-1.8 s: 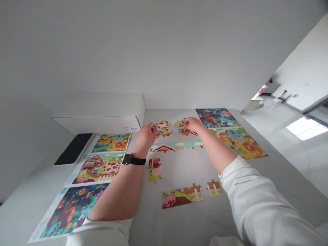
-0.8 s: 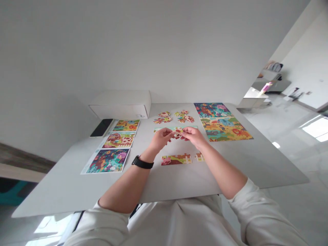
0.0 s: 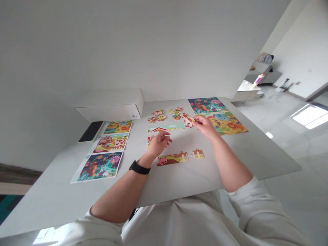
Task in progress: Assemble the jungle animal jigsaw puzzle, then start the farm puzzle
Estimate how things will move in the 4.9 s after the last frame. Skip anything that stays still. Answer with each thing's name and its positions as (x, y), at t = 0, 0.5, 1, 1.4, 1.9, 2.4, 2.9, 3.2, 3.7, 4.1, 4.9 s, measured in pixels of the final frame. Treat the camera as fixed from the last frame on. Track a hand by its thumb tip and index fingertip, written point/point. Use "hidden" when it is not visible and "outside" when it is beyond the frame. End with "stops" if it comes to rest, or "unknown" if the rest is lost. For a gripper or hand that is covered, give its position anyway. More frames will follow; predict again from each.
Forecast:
cow-spotted puzzle piece: (188, 121) (202, 120) (196, 139) (196, 144) (196, 145) (196, 145) (195, 145) (194, 137) (194, 139) stops
left hand: (172, 137)/(169, 136) (173, 143)/(173, 141) (192, 166)/(198, 158) (194, 172)/(200, 161) (196, 173)/(199, 162) (196, 173)/(199, 161) (196, 173)/(200, 161) (195, 172)/(199, 161) (196, 174)/(200, 163) (197, 176)/(200, 164) (162, 96)/(164, 97)
right hand: (191, 124)/(192, 123) (204, 122)/(207, 121) (197, 139)/(197, 136) (196, 145)/(197, 141) (197, 146)/(197, 143) (198, 145)/(197, 143) (197, 144)/(196, 142) (195, 136)/(194, 136) (194, 140)/(194, 137) (195, 141)/(195, 138) (197, 118)/(193, 117)

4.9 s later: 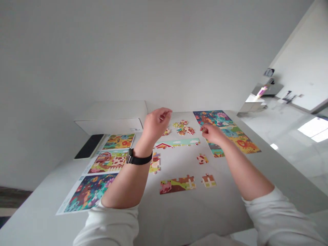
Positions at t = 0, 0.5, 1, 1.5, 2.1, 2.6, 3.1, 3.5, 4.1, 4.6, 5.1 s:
brown and pink corner puzzle piece: hidden hidden hidden (184, 123) (184, 122) (179, 159) (173, 178) (171, 176) (167, 183) (155, 189) (155, 188)
left hand: (170, 114)/(172, 114) (164, 111)/(166, 111) (163, 111)/(164, 109) (163, 110)/(164, 108) (165, 112)/(167, 110) (171, 152)/(171, 149) (175, 175)/(170, 172) (171, 170)/(167, 172) (168, 177)/(164, 174) (160, 183)/(153, 183) (156, 185)/(151, 183)
right hand: (205, 134)/(200, 132) (189, 118)/(187, 117) (184, 124)/(183, 119) (184, 124)/(187, 122) (186, 123)/(188, 122) (182, 154)/(186, 153) (176, 169)/(177, 167) (175, 170)/(176, 169) (169, 179)/(170, 176) (175, 176)/(173, 176) (175, 176)/(173, 176)

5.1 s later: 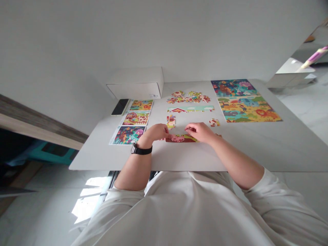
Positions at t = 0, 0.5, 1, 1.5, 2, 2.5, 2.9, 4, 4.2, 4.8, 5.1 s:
left hand: (171, 137)/(166, 136) (171, 137)/(166, 134) (175, 137)/(170, 137) (175, 137)/(170, 137) (176, 124)/(173, 132) (180, 123)/(170, 132) (181, 121)/(170, 129) (173, 115)/(170, 130) stops
right hand: (187, 131)/(185, 132) (191, 127)/(189, 128) (201, 124)/(202, 125) (201, 135)/(200, 134) (201, 136)/(201, 136) (206, 124)/(200, 122) (216, 113)/(209, 111) (205, 98)/(206, 97) (207, 95)/(208, 96) (207, 101)/(207, 99) (197, 102)/(198, 99)

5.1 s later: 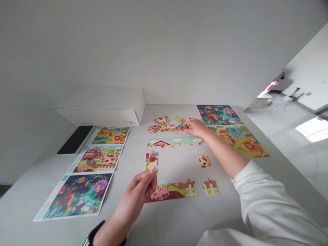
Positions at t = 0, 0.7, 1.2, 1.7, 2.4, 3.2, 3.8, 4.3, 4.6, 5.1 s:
yellow-green edge puzzle piece: hidden hidden hidden hidden hidden (187, 120) (192, 119) (195, 149) (204, 148) (216, 142)
red and cream puzzle piece: hidden hidden (172, 128) (161, 111) (172, 131) (175, 132) stops
left hand: (153, 170)/(151, 191) (171, 128)/(173, 122) (174, 132)/(174, 123) (164, 115)/(160, 108) (170, 133)/(173, 123) (165, 128)/(168, 124) (172, 125)/(175, 118) (184, 162)/(184, 153) (190, 176)/(191, 168) (189, 178)/(191, 172)
right hand: (185, 131)/(185, 126) (187, 129)/(185, 125) (189, 122)/(190, 114) (192, 119)/(194, 114) (191, 126)/(190, 125) (188, 122)/(186, 119) (192, 121)/(193, 118) (198, 153)/(196, 146) (207, 151)/(206, 147) (219, 141)/(216, 135)

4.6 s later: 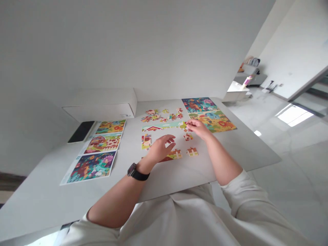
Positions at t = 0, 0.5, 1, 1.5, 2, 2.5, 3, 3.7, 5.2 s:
yellow-green edge puzzle piece: (184, 126) (194, 121) (188, 125) (186, 127) stops
left hand: (174, 144)/(175, 139) (174, 146)/(176, 143) (178, 143)/(180, 137) (184, 136)/(184, 130) (183, 138)/(184, 131) (183, 138)/(184, 131) (183, 138)/(183, 131) (183, 137)/(184, 131) (184, 138)/(184, 133)
right hand: (186, 126)/(186, 125) (195, 119)/(194, 116) (189, 127)/(187, 123) (186, 130)/(184, 126) (187, 130)/(184, 127) (187, 129)/(184, 127) (187, 129)/(185, 127) (189, 130)/(183, 127) (190, 137)/(189, 133)

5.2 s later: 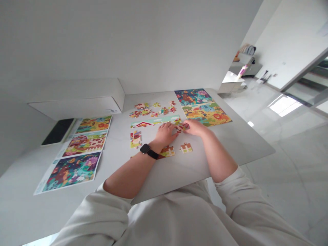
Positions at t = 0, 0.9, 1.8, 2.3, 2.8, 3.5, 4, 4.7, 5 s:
red and white striped puzzle piece: hidden hidden hidden hidden hidden hidden (129, 112) (131, 113) (122, 105)
left hand: (177, 134)/(177, 128) (177, 135)/(181, 131) (178, 135)/(181, 131) (177, 135)/(181, 132) (176, 128)/(179, 125) (124, 89)/(126, 103) (128, 101)/(130, 105) (131, 116)/(130, 109) (124, 110)/(123, 104)
right hand: (184, 132)/(182, 128) (183, 130)/(181, 126) (182, 129)/(181, 127) (182, 129)/(180, 127) (182, 127)/(183, 131) (176, 117)/(174, 116) (164, 112)/(163, 107) (164, 115)/(163, 110) (164, 116)/(163, 109)

